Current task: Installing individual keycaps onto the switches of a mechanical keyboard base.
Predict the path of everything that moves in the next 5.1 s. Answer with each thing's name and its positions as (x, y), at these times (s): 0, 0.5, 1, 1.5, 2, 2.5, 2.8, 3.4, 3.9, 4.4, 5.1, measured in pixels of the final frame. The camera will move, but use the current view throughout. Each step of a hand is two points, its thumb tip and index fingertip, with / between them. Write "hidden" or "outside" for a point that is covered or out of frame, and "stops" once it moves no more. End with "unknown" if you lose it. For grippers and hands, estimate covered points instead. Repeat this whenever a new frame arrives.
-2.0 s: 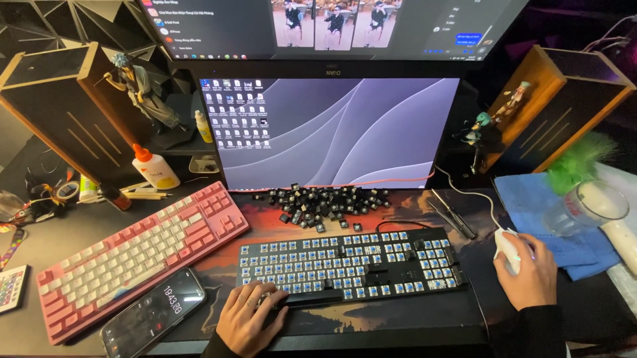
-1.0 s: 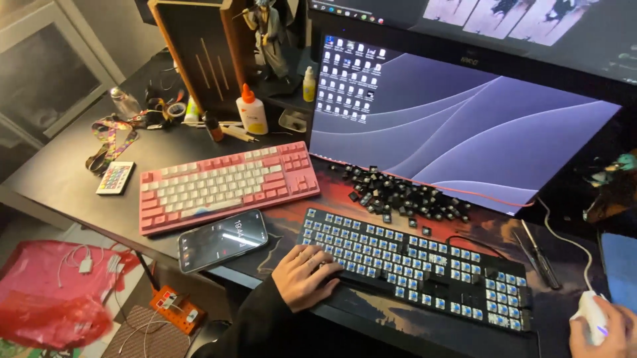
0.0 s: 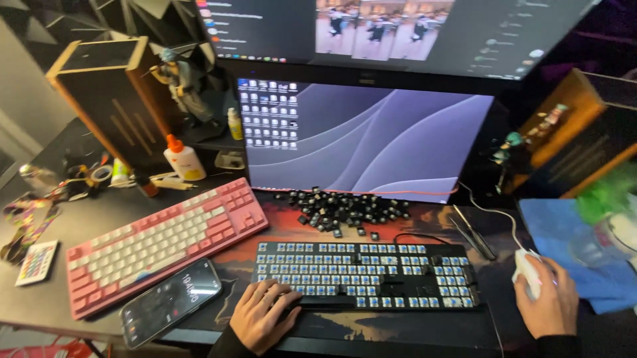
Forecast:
white gaming mouse: (527, 272) (526, 271) (527, 272) (528, 273) (529, 274) (530, 276) (530, 275) (521, 277) (521, 278) (528, 290) (528, 290)
right hand: (525, 278)/(526, 257) (520, 279)/(521, 257) (519, 280)/(522, 257) (521, 282)/(523, 261) (520, 282)/(528, 256) (520, 283)/(537, 260) (522, 283)/(527, 258) (513, 287)/(515, 261) (514, 285)/(513, 261) (461, 269)/(458, 250) (312, 225)/(314, 215)

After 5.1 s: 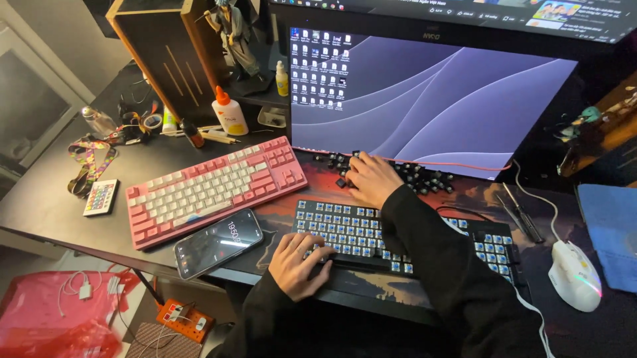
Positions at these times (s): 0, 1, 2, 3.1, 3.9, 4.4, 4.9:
wide black keycap: (343, 181) (402, 216) (302, 240) stops
left hand: (331, 258)/(331, 249) (402, 221)/(395, 215) (286, 246)/(290, 236) (280, 252)/(276, 239) (276, 255)/(282, 255) (278, 254)/(285, 256) (277, 257)/(286, 259)
right hand: (350, 188)/(353, 178) (407, 218)/(404, 201) (300, 246)/(301, 237) (348, 182)/(330, 179) (288, 254)/(290, 248) (286, 250)/(293, 247) (288, 248)/(298, 253)

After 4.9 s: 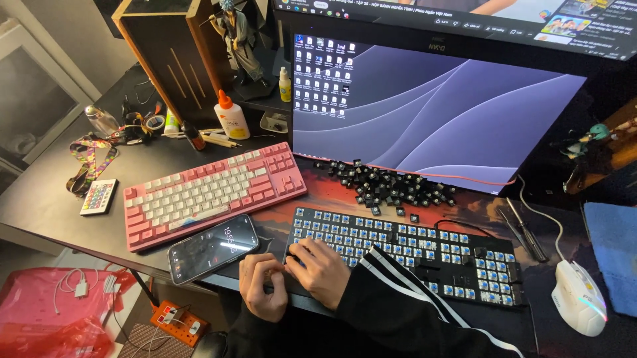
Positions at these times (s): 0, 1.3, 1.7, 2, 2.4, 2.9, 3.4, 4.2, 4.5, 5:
small black keycap: hidden hidden hidden (364, 198) (355, 217) (338, 249) (343, 240) (341, 257) (343, 260) hidden
right hand: (284, 258)/(293, 263) (392, 191)/(384, 184) (375, 209)/(376, 206) (365, 206)/(369, 199) (352, 224)/(350, 212) (336, 253)/(336, 244) (348, 244)/(338, 236) (346, 269)/(340, 259) (347, 269)/(341, 260) (378, 224)/(389, 230)

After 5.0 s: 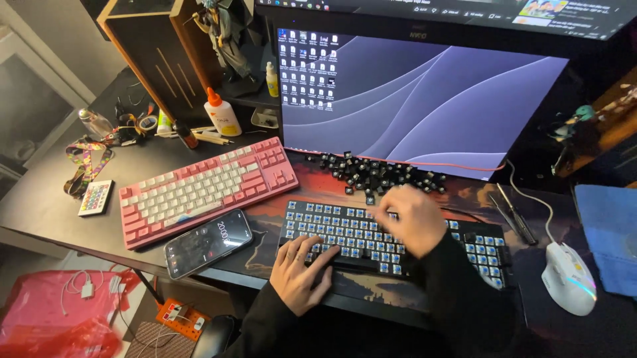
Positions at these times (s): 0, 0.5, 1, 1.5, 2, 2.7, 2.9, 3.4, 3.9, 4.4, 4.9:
small black keycap: hidden hidden (357, 165) (355, 218) (349, 229) (367, 217) (375, 212) (373, 222) (351, 239) (351, 241) hidden
left hand: (330, 267)/(336, 247) (336, 254)/(334, 243) (328, 251)/(327, 242) (316, 244)/(318, 237) (318, 243)/(319, 239) (317, 246)/(320, 237) (318, 245)/(320, 236) (321, 246)/(324, 237) (323, 246)/(327, 240) (323, 247)/(326, 242) (324, 251)/(330, 239)
right hand: (370, 211)/(381, 216) (351, 170)/(359, 160) (352, 169)/(358, 164) (358, 223)/(352, 215) (350, 233)/(349, 233) (369, 220)/(366, 211) (379, 216)/(373, 205) (377, 225)/(371, 214) (354, 240)/(351, 234) (353, 244)/(357, 242) (363, 195)/(361, 184)

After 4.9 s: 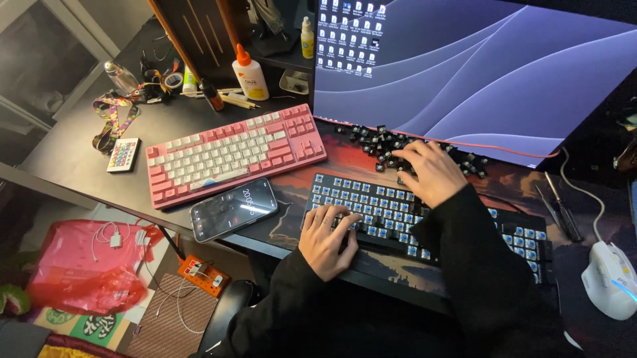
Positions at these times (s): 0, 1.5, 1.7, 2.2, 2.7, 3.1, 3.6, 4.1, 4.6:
small black keycap: hidden (395, 161) (398, 166) (354, 208) (337, 217) (344, 218) (344, 221) (345, 221) hidden
left hand: (351, 230)/(358, 218) (354, 229)/(358, 220) (354, 228)/(357, 219) (321, 218)/(333, 217) (323, 223)/(340, 214) (325, 221)/(342, 216) (322, 223)/(342, 218) stops
right hand: (395, 174)/(394, 163) (403, 158)/(385, 158) (403, 170)/(392, 162) (356, 215)/(353, 206) (336, 222)/(338, 216) (345, 224)/(344, 218) (347, 225)/(348, 220) (348, 221)/(348, 222) (398, 160)/(398, 171)

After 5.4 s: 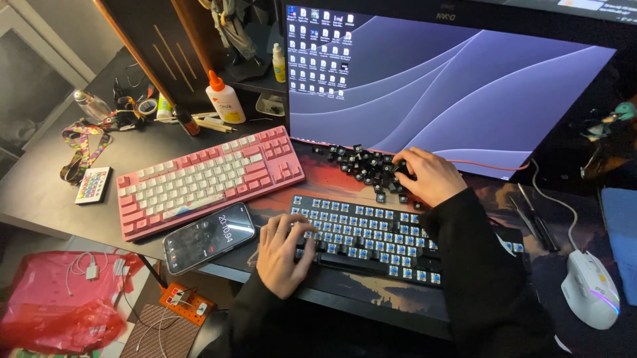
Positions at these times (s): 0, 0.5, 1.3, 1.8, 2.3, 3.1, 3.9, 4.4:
left hand: (312, 239)/(314, 232) (322, 241)/(311, 216) (322, 241)/(318, 230) (324, 244)/(318, 245) (323, 245)/(320, 243) (323, 246)/(320, 243) (321, 247)/(309, 254) (309, 250)/(297, 273)
right hand: (397, 175)/(396, 163) (389, 179)/(392, 173) (384, 183)/(383, 174) (391, 184)/(380, 177) (390, 188)/(380, 176) (391, 186)/(384, 176) (403, 176)/(399, 160) (408, 190)/(409, 174)

